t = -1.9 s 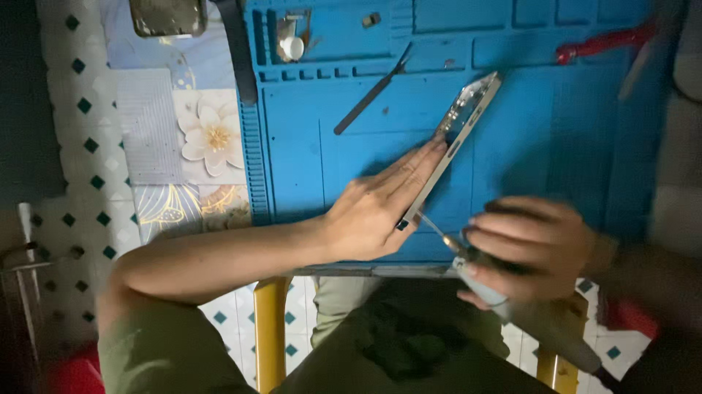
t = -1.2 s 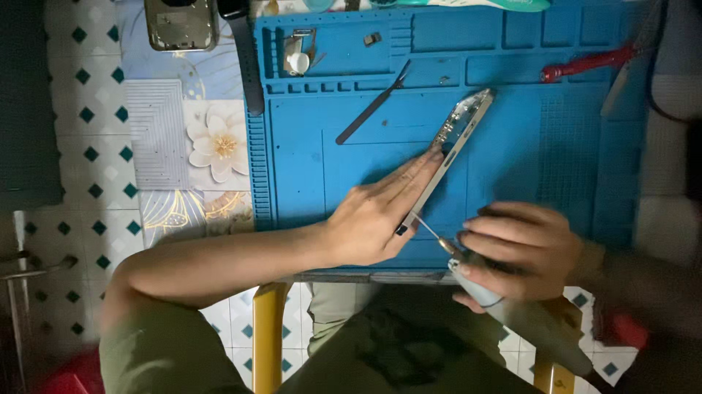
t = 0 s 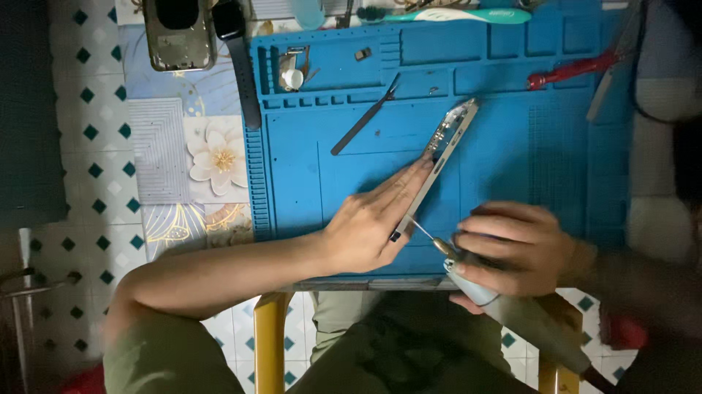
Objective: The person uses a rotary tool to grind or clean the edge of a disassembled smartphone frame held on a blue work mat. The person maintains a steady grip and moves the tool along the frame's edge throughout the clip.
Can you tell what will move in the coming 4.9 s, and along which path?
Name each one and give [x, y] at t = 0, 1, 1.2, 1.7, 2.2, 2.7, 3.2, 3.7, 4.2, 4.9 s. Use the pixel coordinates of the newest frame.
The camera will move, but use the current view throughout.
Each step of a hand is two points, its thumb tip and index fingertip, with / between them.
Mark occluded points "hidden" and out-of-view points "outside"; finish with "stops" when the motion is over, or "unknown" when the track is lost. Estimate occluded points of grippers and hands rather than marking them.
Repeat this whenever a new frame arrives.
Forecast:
right hand: [449, 303]/[461, 269] [449, 299]/[460, 266] [449, 306]/[457, 273] [451, 300]/[450, 287] [461, 313]/[475, 285] [448, 299]/[464, 266] [455, 308]/[463, 274] [466, 279]/[465, 269] [453, 307]/[463, 269] [458, 307]/[464, 271]

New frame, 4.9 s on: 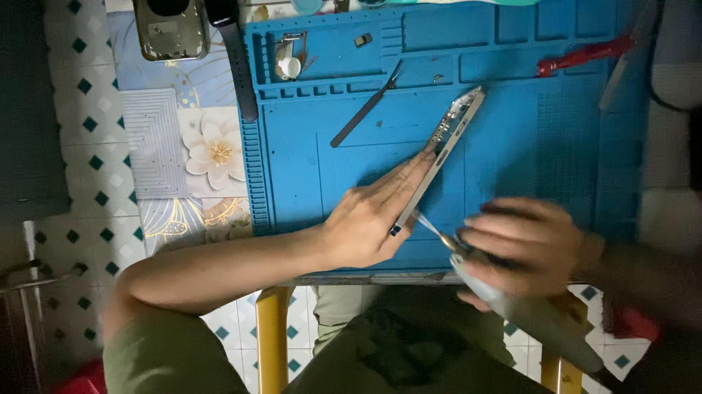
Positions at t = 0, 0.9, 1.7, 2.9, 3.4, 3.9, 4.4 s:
gray rotary tool: [511, 306] [518, 301] [516, 298] [514, 289] [513, 283] [521, 274] [512, 286]
right hand: [462, 304]/[468, 268] [459, 299]/[470, 256] [460, 297]/[473, 256] [458, 290]/[472, 249] [465, 274]/[470, 248] [470, 263]/[472, 240] [465, 279]/[469, 255]

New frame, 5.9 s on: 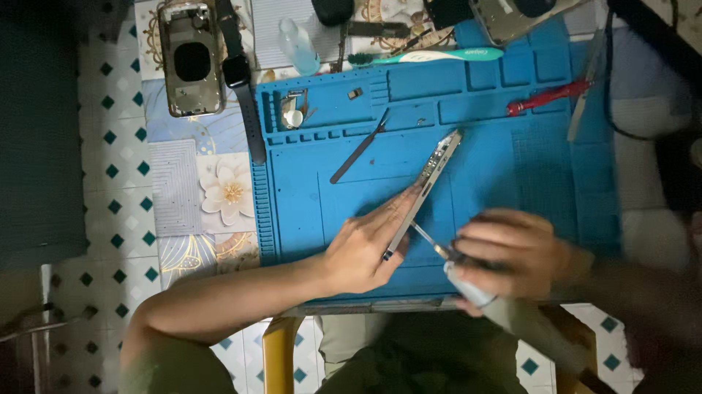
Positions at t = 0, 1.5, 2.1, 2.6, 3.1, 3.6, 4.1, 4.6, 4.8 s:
right hand: [459, 304]/[458, 281] [459, 308]/[458, 281] [457, 314]/[464, 274] [454, 310]/[462, 274] [453, 310]/[460, 271] [457, 313]/[461, 269] [456, 323]/[462, 278] [458, 322]/[459, 277] [462, 321]/[464, 278]

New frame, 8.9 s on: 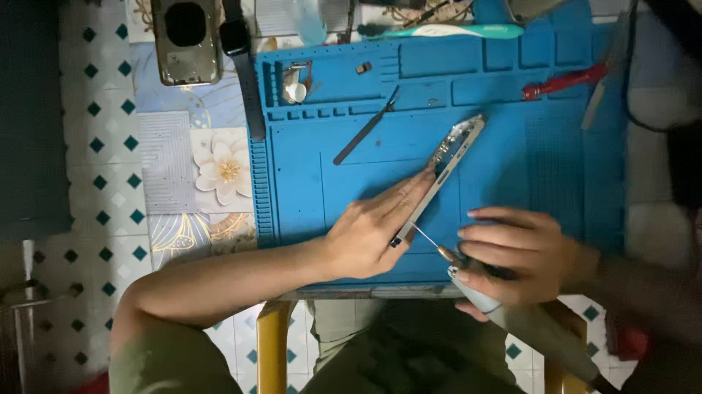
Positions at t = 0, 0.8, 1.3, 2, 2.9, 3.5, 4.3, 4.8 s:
gray rotary tool: [509, 316] [502, 313] [503, 313] [507, 310] [504, 308] [510, 305] stops
right hand: [458, 320]/[462, 276] [449, 313]/[459, 277] [449, 303]/[458, 276] [451, 301]/[462, 269] [456, 309]/[463, 271] [454, 303]/[465, 267] stops

